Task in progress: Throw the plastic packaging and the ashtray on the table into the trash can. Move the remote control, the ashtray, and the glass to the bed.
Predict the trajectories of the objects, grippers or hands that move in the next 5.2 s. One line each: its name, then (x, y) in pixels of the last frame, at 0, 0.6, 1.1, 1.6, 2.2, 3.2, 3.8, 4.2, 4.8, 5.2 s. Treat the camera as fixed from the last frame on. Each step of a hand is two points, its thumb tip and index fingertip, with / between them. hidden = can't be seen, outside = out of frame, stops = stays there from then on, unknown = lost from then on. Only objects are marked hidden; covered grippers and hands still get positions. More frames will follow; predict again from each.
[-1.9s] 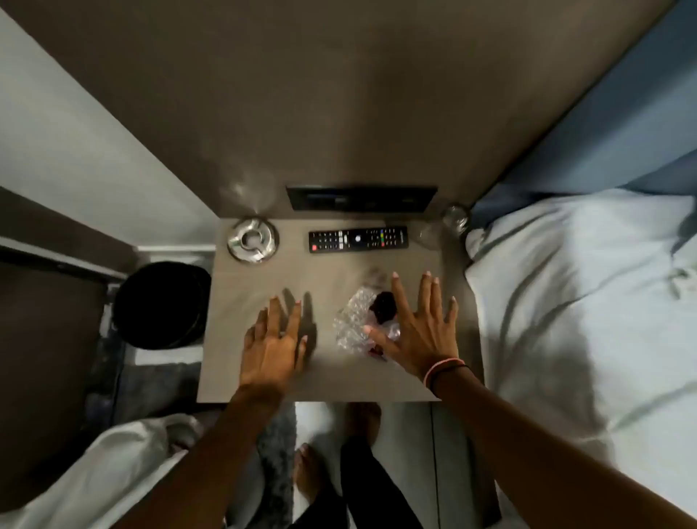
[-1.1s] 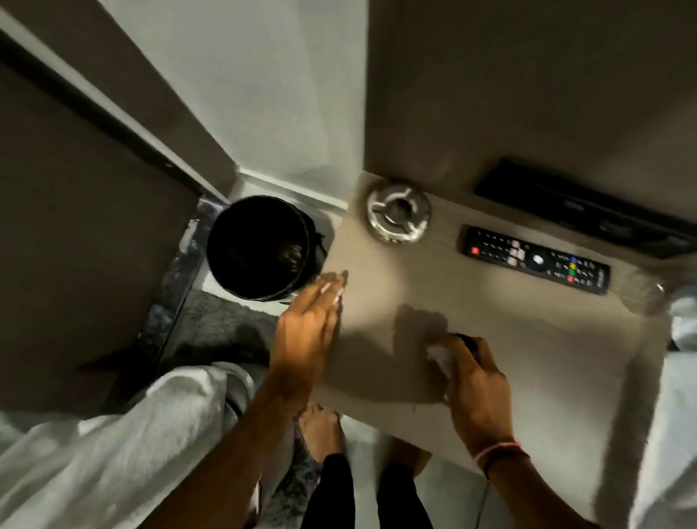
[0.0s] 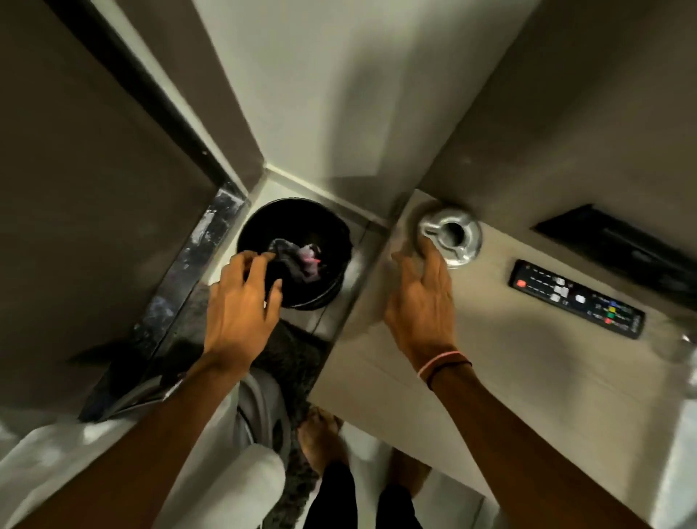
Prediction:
round steel ashtray: (450, 237) (450, 237) (457, 246) (630, 344) outside outside outside outside outside hidden
black remote control: (576, 299) (576, 299) (568, 310) outside outside hidden hidden hidden hidden hidden
clear drinking glass: (677, 340) (677, 340) (677, 340) (677, 340) (677, 340) (677, 340) outside outside outside outside
left hand: (277, 283)/(270, 258) (478, 273)/(462, 215) (479, 291)/(471, 224) (647, 421)/outside outside outside outside outside outside outside
right hand: (391, 293)/(400, 255) (601, 335)/(619, 289) (584, 334)/(592, 306) outside outside outside outside outside outside outside

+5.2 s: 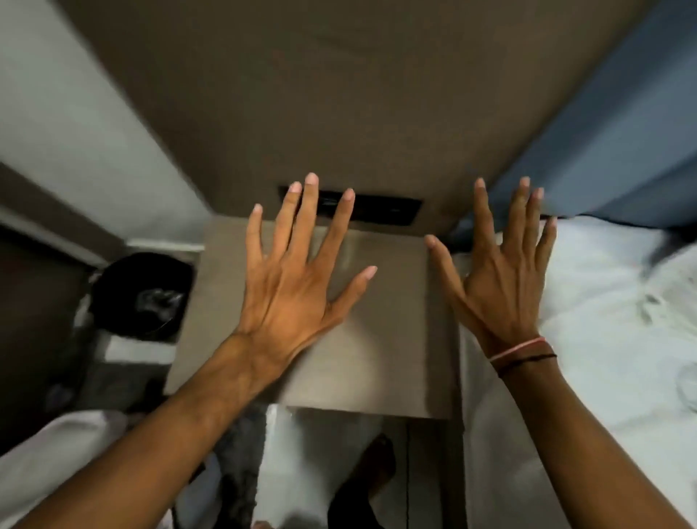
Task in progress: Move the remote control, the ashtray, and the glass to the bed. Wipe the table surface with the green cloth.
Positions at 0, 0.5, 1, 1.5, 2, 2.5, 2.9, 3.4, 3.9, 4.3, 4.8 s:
folded green cloth: hidden outside outside outside (328, 388) (401, 381) (392, 349) (375, 248) (308, 244) (304, 265) (293, 354)
left hand: (365, 267)/(341, 198) outside outside outside (293, 399)/(280, 362) (368, 416)/(366, 378) (357, 376)/(360, 341) (347, 258)/(354, 231) (274, 263)/(283, 232) (279, 286)/(285, 257) (271, 393)/(264, 349)
right hand: (432, 238)/(486, 183) outside outside outside (376, 383)/(375, 374) (430, 402)/(442, 371) (399, 367)/(419, 341) (383, 257)/(403, 240) (324, 261)/(331, 238) (323, 291)/(334, 263) (308, 391)/(325, 354)

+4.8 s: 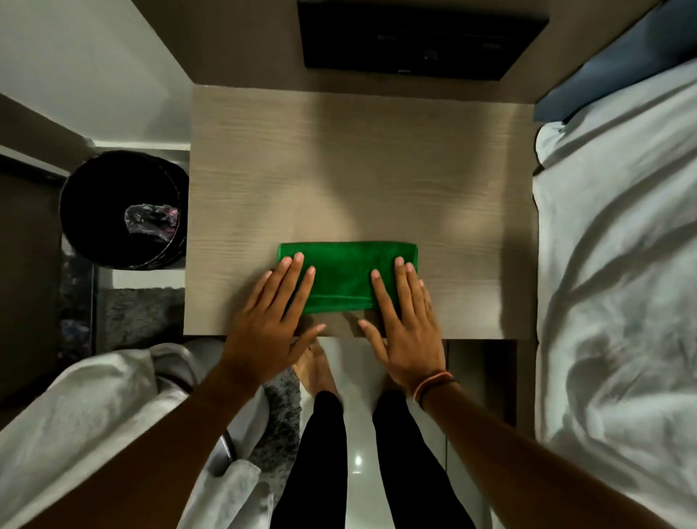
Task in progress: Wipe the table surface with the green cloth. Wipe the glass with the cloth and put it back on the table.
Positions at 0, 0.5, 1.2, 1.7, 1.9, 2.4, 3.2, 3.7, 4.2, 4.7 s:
clear drinking glass: hidden hidden hidden hidden hidden hidden outside outside outside (414, 164)
folded green cloth: (346, 276) (262, 291) (209, 130) (191, 148) (201, 206) (287, 218) (287, 218) (287, 218) (287, 218) (232, 192)
left hand: (320, 321)/(304, 269) (239, 322)/(216, 279) (211, 171)/(189, 126) (220, 208)/(201, 197) (229, 268)/(214, 271) (403, 168)/(409, 96) outside outside outside (251, 198)/(242, 151)
right hand: (365, 317)/(382, 272) (286, 331)/(306, 284) (261, 172)/(277, 131) (227, 146)/(248, 137) (204, 208)/(217, 193) (466, 136)/(513, 68) outside outside outside/(672, 122) (448, 135)/(388, 155)

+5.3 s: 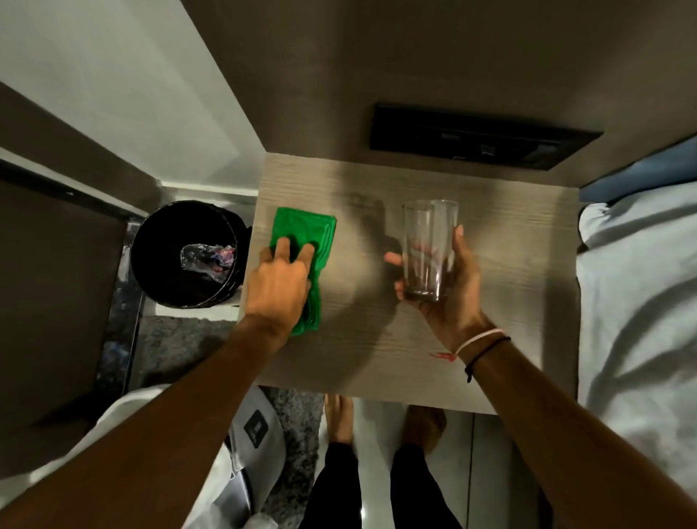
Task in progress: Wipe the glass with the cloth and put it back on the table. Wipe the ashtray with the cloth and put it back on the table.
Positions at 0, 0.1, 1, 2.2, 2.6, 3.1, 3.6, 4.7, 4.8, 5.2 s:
clear drinking glass: (428, 250) (427, 253) (446, 236) (424, 236) (441, 283) (529, 238) (571, 204) (569, 190) stops
folded green cloth: (302, 265) (305, 267) (415, 318) (419, 320) (456, 251) (444, 285) (464, 272) outside outside outside
left hand: (304, 276)/(304, 242) (306, 273)/(309, 242) (377, 301)/(421, 280) (387, 312)/(429, 309) (407, 237)/(448, 219) (395, 277)/(442, 263) (419, 273)/(456, 258) outside outside outside
right hand: (453, 229)/(401, 241) (450, 235)/(401, 245) (466, 241)/(421, 238) (467, 251)/(431, 246) (453, 251)/(421, 238) (562, 217)/(511, 213) (578, 195)/(537, 189) outside outside outside

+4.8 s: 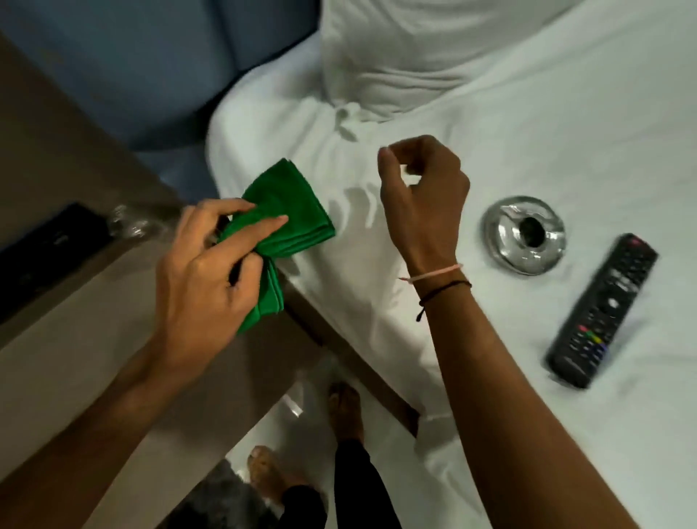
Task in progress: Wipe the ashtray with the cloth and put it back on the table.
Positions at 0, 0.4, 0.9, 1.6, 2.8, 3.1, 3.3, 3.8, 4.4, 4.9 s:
round steel ashtray: (524, 235) (532, 227) (295, 203) hidden hidden outside (33, 399) outside stops
folded green cloth: (272, 231) (409, 203) (192, 196) outside outside outside outside outside outside outside
left hand: (241, 248)/(273, 219) (381, 211)/(416, 189) (141, 222)/(128, 135) outside outside outside outside outside outside outside
right hand: (388, 152)/(391, 159) (491, 223)/(533, 192) (316, 159)/(292, 151) (7, 393)/outside (4, 382)/outside (6, 358)/outside (15, 364)/(9, 396) outside outside outside

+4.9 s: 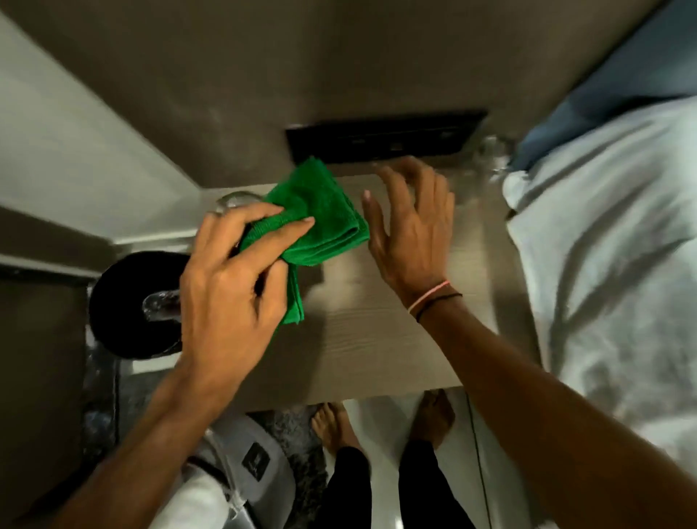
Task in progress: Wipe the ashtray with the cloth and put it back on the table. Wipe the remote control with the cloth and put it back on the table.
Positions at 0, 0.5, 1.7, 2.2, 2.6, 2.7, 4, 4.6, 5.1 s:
black remote control: outside outside outside (657, 288) (424, 228) (383, 217) (419, 252) (375, 230) (362, 210)
folded green cloth: (305, 227) outside outside (486, 175) (402, 273) (388, 290) (403, 280) (309, 302) (288, 277)
left hand: (264, 253)/(295, 217) outside outside (436, 210)/(476, 177) (361, 287)/(410, 260) (343, 303)/(403, 278) (372, 284)/(420, 266) (296, 293)/(338, 270) (274, 273)/(308, 246)
right hand: (370, 190)/(382, 169) outside outside unknown

